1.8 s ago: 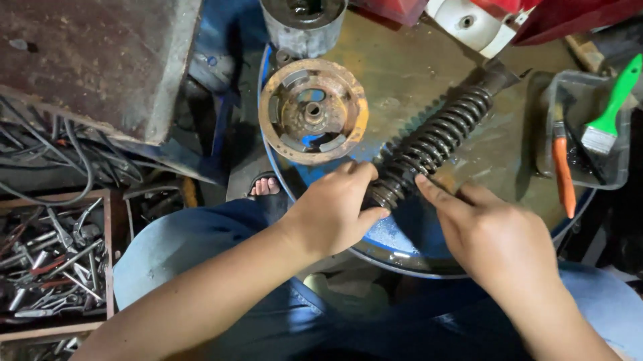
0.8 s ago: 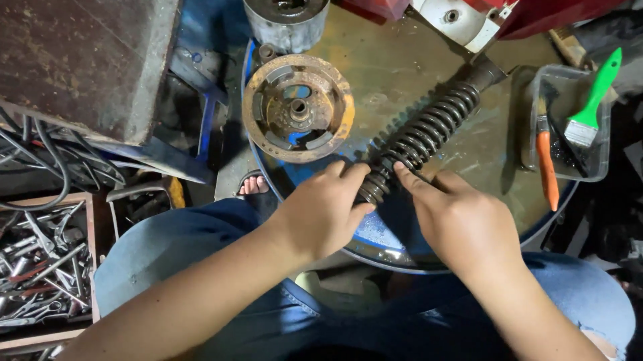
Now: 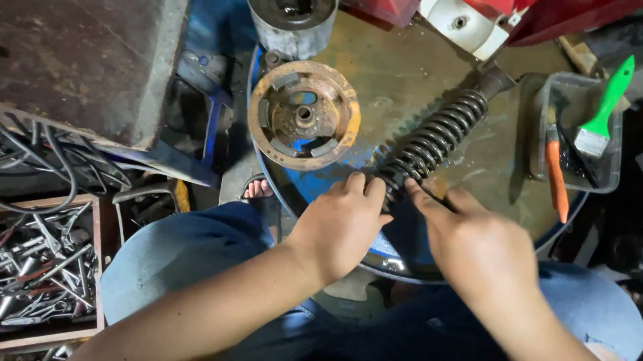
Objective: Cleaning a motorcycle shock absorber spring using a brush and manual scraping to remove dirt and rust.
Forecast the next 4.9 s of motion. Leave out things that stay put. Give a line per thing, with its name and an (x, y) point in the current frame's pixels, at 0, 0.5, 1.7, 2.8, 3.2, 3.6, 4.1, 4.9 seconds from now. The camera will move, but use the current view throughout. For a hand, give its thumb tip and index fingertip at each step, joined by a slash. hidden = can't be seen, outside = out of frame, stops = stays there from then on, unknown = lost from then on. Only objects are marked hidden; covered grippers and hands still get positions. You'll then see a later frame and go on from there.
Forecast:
small black wire brush: (436, 198) (429, 195) (438, 196) (438, 188) (436, 184) (439, 183) (442, 189) (433, 183)
right hand: (432, 214)/(415, 187) (424, 203)/(403, 175) (437, 217)/(416, 185) (429, 194)/(411, 165) (433, 197)/(412, 166) (432, 201)/(417, 168) (432, 198)/(417, 172) (429, 186)/(406, 161)

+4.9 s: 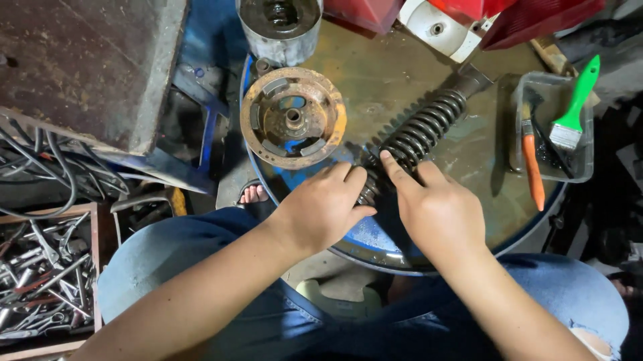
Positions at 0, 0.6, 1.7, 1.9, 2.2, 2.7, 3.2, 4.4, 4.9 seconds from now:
small black wire brush: (413, 174) (427, 182) (421, 174) (422, 177) (411, 169) (426, 174) (416, 173) (415, 169) (421, 167)
right hand: (410, 178)/(387, 154) (420, 196)/(405, 171) (409, 186)/(396, 162) (413, 189)/(397, 164) (413, 185)/(388, 156) (415, 192)/(401, 168) (408, 180)/(389, 155) (405, 181)/(390, 154) (414, 186)/(395, 162)

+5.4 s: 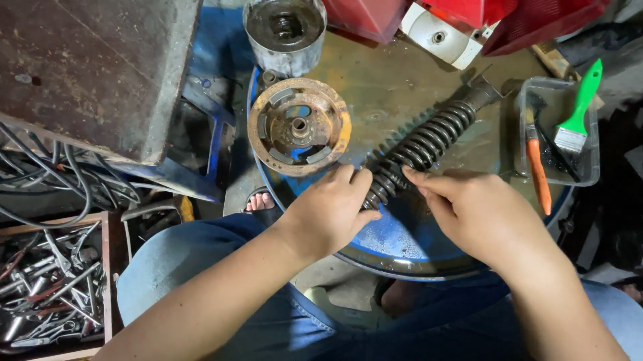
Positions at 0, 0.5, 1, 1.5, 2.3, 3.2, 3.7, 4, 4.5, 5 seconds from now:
small black wire brush: (430, 172) (428, 176) (423, 176) (430, 179) (429, 179) (414, 187) (421, 188) (418, 187) (415, 186) (415, 182)
right hand: (427, 194)/(402, 171) (424, 196)/(405, 173) (412, 187)/(398, 163) (420, 196)/(405, 175) (417, 198)/(406, 171) (406, 196)/(393, 180) (413, 204)/(401, 192) (410, 201)/(398, 190) (411, 199)/(394, 183) (405, 193)/(394, 182)

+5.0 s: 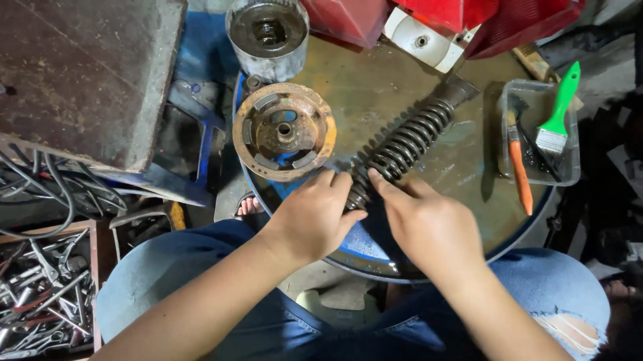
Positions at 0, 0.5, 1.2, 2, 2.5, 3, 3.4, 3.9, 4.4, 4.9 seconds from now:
small black wire brush: (399, 186) (404, 197) (404, 187) (546, 143) (544, 176) (546, 185) stops
orange-handled paintbrush: (516, 158) (516, 158) (516, 158) (516, 158) (516, 158) (558, 144) (584, 141) (545, 160) (467, 190) (442, 207)
left hand: (358, 218)/(342, 197) (356, 213)/(343, 192) (357, 213)/(343, 186) (359, 221)/(345, 184) (355, 223)/(343, 183) (356, 222)/(341, 182) (355, 221)/(340, 185) (357, 223)/(340, 194) (354, 224)/(337, 195) (356, 224)/(334, 202)
right hand: (390, 197)/(379, 185) (394, 214)/(387, 204) (396, 204)/(382, 196) (562, 151)/(550, 128) (506, 203)/(541, 177) (578, 139)/(573, 137) (586, 127)/(579, 133) (560, 147)/(543, 150) (460, 183)/(455, 185) (438, 208)/(424, 200)

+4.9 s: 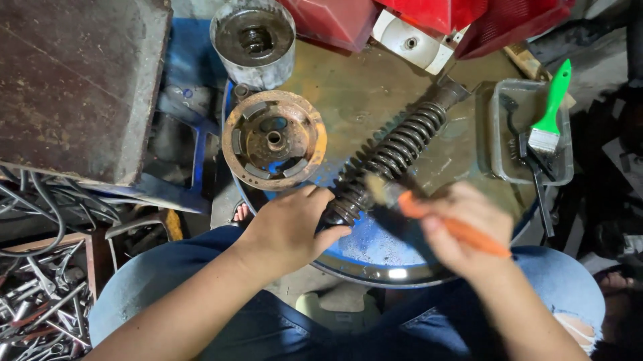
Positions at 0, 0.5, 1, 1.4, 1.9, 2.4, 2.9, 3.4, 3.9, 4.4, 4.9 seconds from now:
orange-handled paintbrush: (434, 215) (415, 229) (400, 251) (379, 263) (396, 244) (431, 226) (412, 238) (415, 234) (409, 243) (432, 233) (449, 209)
right hand: (429, 218)/(416, 208) (407, 234)/(392, 221) (397, 260)/(376, 245) (365, 278)/(371, 263) (388, 255)/(389, 248) (426, 229)/(414, 217) (406, 240)/(393, 229) (407, 237)/(396, 227) (404, 247)/(394, 237) (421, 238)/(418, 222) (437, 212)/(439, 201)

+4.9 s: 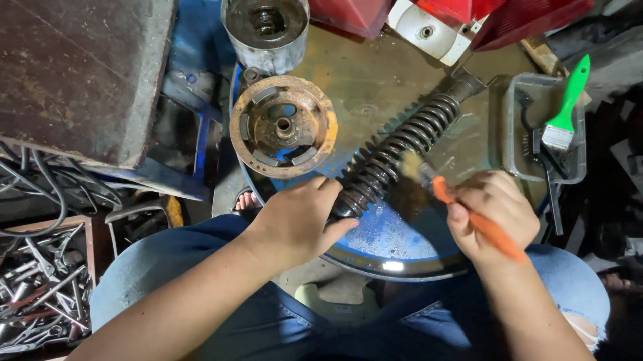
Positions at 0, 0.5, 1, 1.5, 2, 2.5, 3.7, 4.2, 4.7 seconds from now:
small black wire brush: (550, 185) (550, 185) (550, 185) (550, 185) (550, 185) (550, 185) (563, 193) (478, 189) (417, 177)
orange-handled paintbrush: (460, 205) (451, 201) (438, 203) (488, 198) (559, 130) (545, 129) stops
left hand: (346, 223)/(334, 196) (335, 210)/(335, 177) (331, 199)/(339, 171) (351, 203)/(347, 162) (373, 192)/(360, 150) (385, 193)/(361, 167) (386, 199)/(365, 160) (378, 201)/(360, 159) (374, 202)/(360, 165)
right hand: (448, 207)/(449, 196) (442, 207)/(436, 190) (429, 209)/(423, 193) (483, 186)/(474, 181) (558, 142)/(564, 126) (533, 197)/(569, 199) (566, 203)/(560, 196) (474, 195)/(470, 185) (413, 178)/(429, 170)

